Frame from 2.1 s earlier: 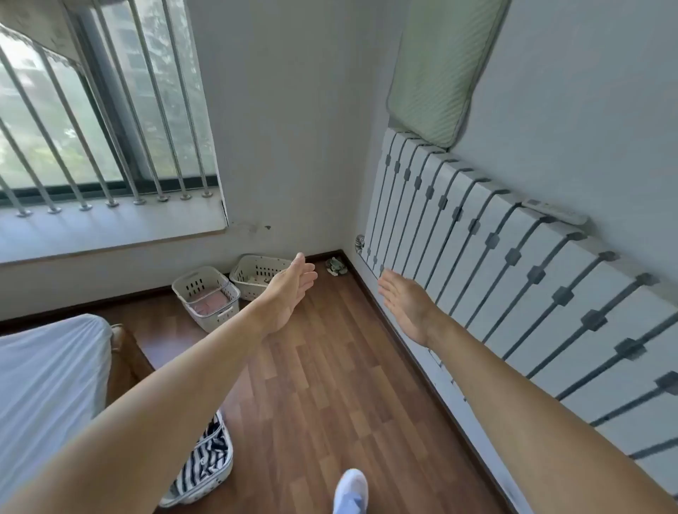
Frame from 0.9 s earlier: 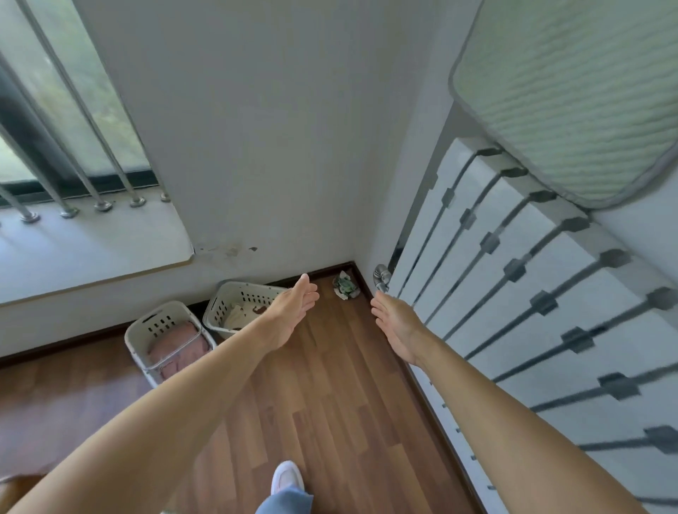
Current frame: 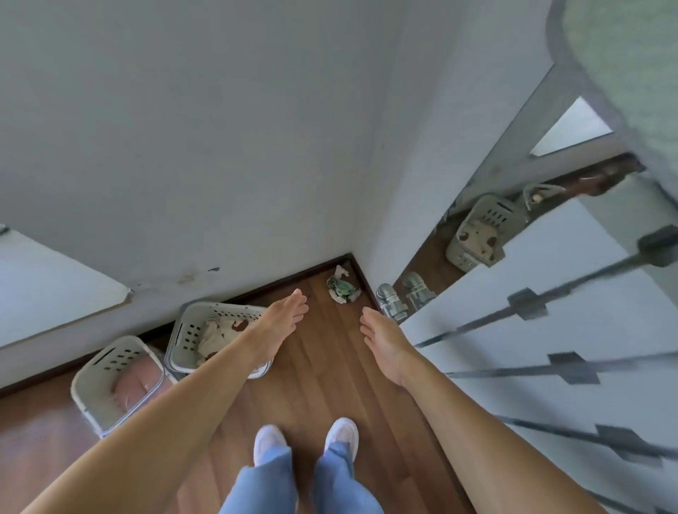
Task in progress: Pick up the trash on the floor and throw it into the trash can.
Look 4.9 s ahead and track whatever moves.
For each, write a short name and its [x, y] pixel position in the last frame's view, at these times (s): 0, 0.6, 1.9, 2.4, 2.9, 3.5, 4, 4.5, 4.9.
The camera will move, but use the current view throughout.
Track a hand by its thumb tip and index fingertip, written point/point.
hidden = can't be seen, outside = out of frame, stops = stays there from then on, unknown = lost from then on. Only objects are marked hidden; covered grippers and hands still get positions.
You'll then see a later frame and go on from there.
green wrapper with white paper: [342, 286] [342, 286] [335, 282] [323, 278] [318, 278] [316, 277] [314, 266] [316, 198] [319, 169]
crumpled white tissues: [337, 297] [337, 297] [337, 297] [336, 290] [334, 278] [337, 287] [334, 269] [341, 208] [352, 182]
left hand: [299, 292]/[306, 298] [314, 268]/[316, 272] [324, 279]/[329, 277] [312, 280]/[314, 277] [307, 280]/[309, 278] [305, 280]/[307, 279] [302, 269]/[307, 268] [297, 205]/[304, 204] [295, 179]/[306, 177]
right hand: [363, 313]/[365, 310] [345, 286]/[344, 294] [353, 293]/[358, 285] [339, 293]/[338, 289] [339, 282]/[337, 280] [341, 288]/[340, 283] [339, 271]/[337, 265] [347, 210]/[344, 201] [355, 186]/[354, 175]

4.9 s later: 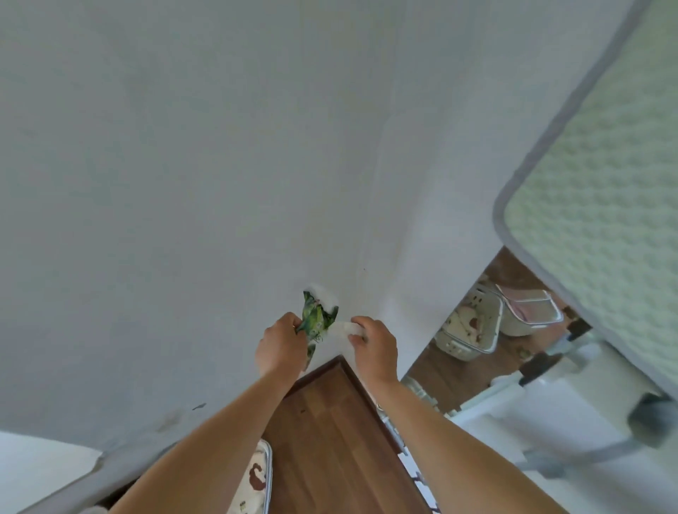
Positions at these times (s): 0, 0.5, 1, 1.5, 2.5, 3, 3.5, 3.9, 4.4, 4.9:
green wrapper with white paper: [316, 320] [364, 370] outside hidden hidden hidden hidden hidden hidden hidden
crumpled white tissues: [349, 330] [421, 406] outside hidden hidden hidden hidden hidden hidden hidden
left hand: [293, 334]/[303, 330] [333, 370]/[344, 373] outside outside unknown
right hand: [352, 333]/[349, 320] [422, 405]/[420, 383] outside unknown

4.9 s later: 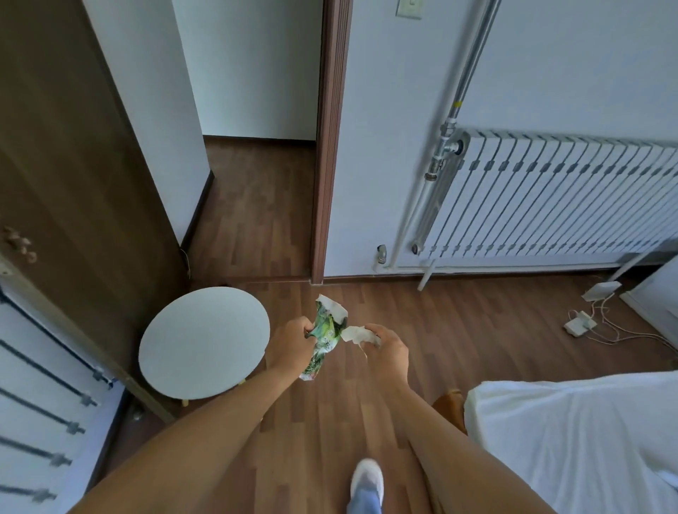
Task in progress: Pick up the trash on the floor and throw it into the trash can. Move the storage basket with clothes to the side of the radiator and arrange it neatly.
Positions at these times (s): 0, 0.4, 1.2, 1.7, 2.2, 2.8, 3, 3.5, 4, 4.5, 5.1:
green wrapper with white paper: [326, 333] [343, 261] [273, 222] [222, 238] [208, 265] hidden hidden hidden hidden hidden hidden
crumpled white tissues: [360, 336] [372, 258] [292, 212] [242, 223] [218, 255] hidden hidden hidden hidden hidden hidden
left hand: [312, 331]/[313, 333] [333, 261]/[333, 263] [266, 225]/[266, 226] [218, 242]/[216, 244] [205, 269]/[204, 268] [201, 282]/[195, 285] [197, 268]/[193, 271] [166, 215]/[171, 216] [138, 215]/[148, 220] [149, 258]/[157, 257] [268, 384]/[255, 392]
right hand: [366, 341]/[365, 326] [379, 262]/[374, 252] [294, 212]/[290, 209] [245, 222]/[241, 223] [221, 249]/[223, 258] [217, 268]/[208, 271] [213, 255]/[206, 258] [183, 201]/[179, 207] [154, 192]/[157, 208] [150, 228]/[152, 246] [222, 315]/[224, 345]

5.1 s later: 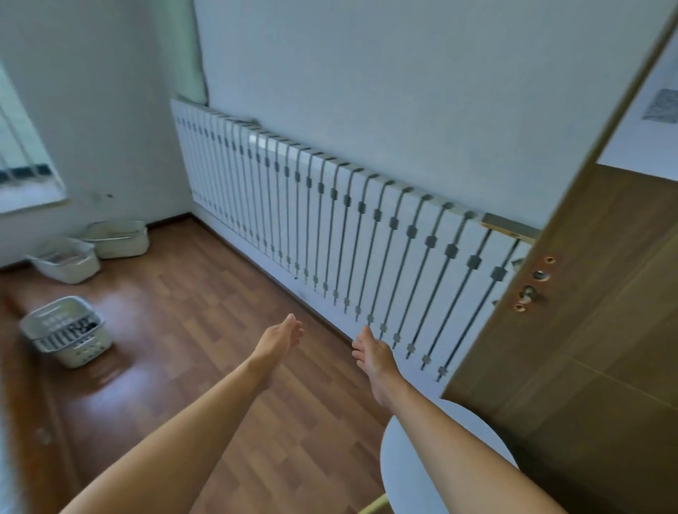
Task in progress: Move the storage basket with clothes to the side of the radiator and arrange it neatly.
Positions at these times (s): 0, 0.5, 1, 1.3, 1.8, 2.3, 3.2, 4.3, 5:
left hand: [294, 317]/[304, 328] [174, 319]/[197, 326] [150, 270]/[169, 279] [142, 267]/[158, 276] [113, 251]/[129, 259] [73, 231]/[91, 240] [41, 223]/[55, 231] [31, 310]/[39, 310] [58, 341]/[59, 342]
right hand: [362, 327]/[352, 338] [267, 300]/[260, 315] [229, 247]/[224, 265] [214, 242]/[209, 260] [181, 226]/[179, 243] [137, 210]/[136, 227] [95, 199]/[96, 214] [85, 285]/[89, 291] [103, 313]/[103, 315]

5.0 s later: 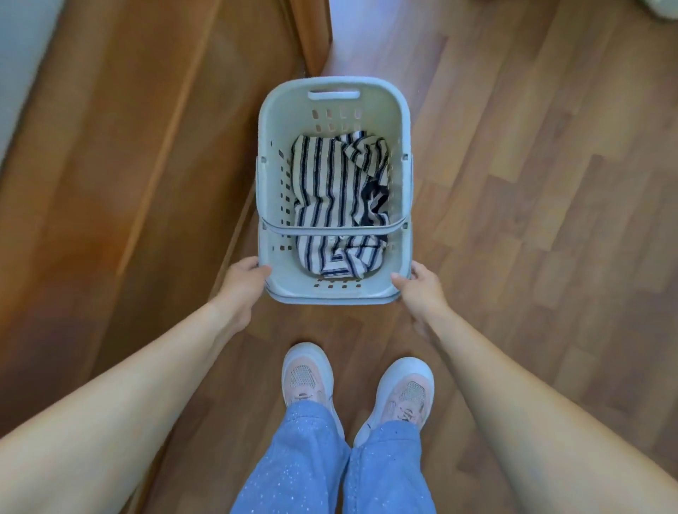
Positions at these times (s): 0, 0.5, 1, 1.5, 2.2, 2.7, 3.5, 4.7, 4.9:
white basket with striped clothes: [335, 193] [346, 199] [410, 109] hidden hidden hidden hidden hidden hidden
left hand: [269, 267]/[275, 259] [286, 280]/[285, 259] [223, 300]/[244, 231] unknown
right hand: [393, 277]/[392, 264] [408, 291]/[405, 272] [640, 352]/[609, 254] unknown

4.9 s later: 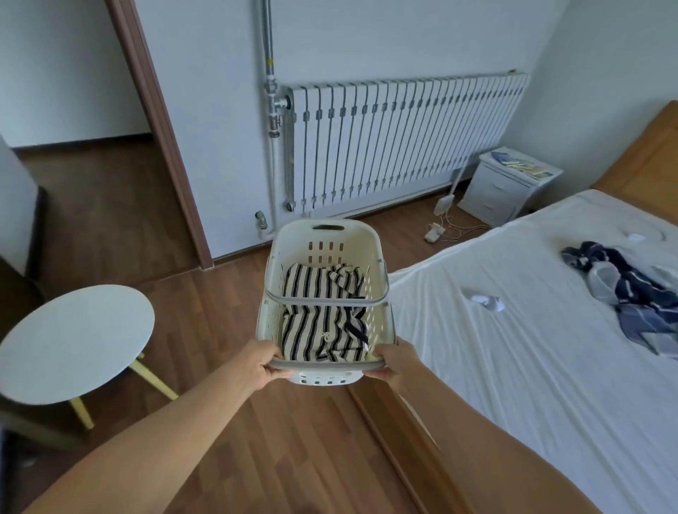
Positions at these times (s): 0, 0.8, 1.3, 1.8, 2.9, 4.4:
white basket with striped clothes: [326, 303] [281, 212] [284, 185] [322, 158] [406, 146] [461, 140]
left hand: [283, 367]/[281, 354] [245, 246]/[246, 243] [251, 210]/[251, 209] [293, 174]/[294, 175] [376, 150]/[377, 154] [440, 143]/[438, 148]
right hand: [373, 359]/[373, 341] [312, 246]/[315, 239] [308, 215]/[310, 210] [339, 184]/[341, 180] [406, 166]/[410, 165] [469, 152]/[472, 156]

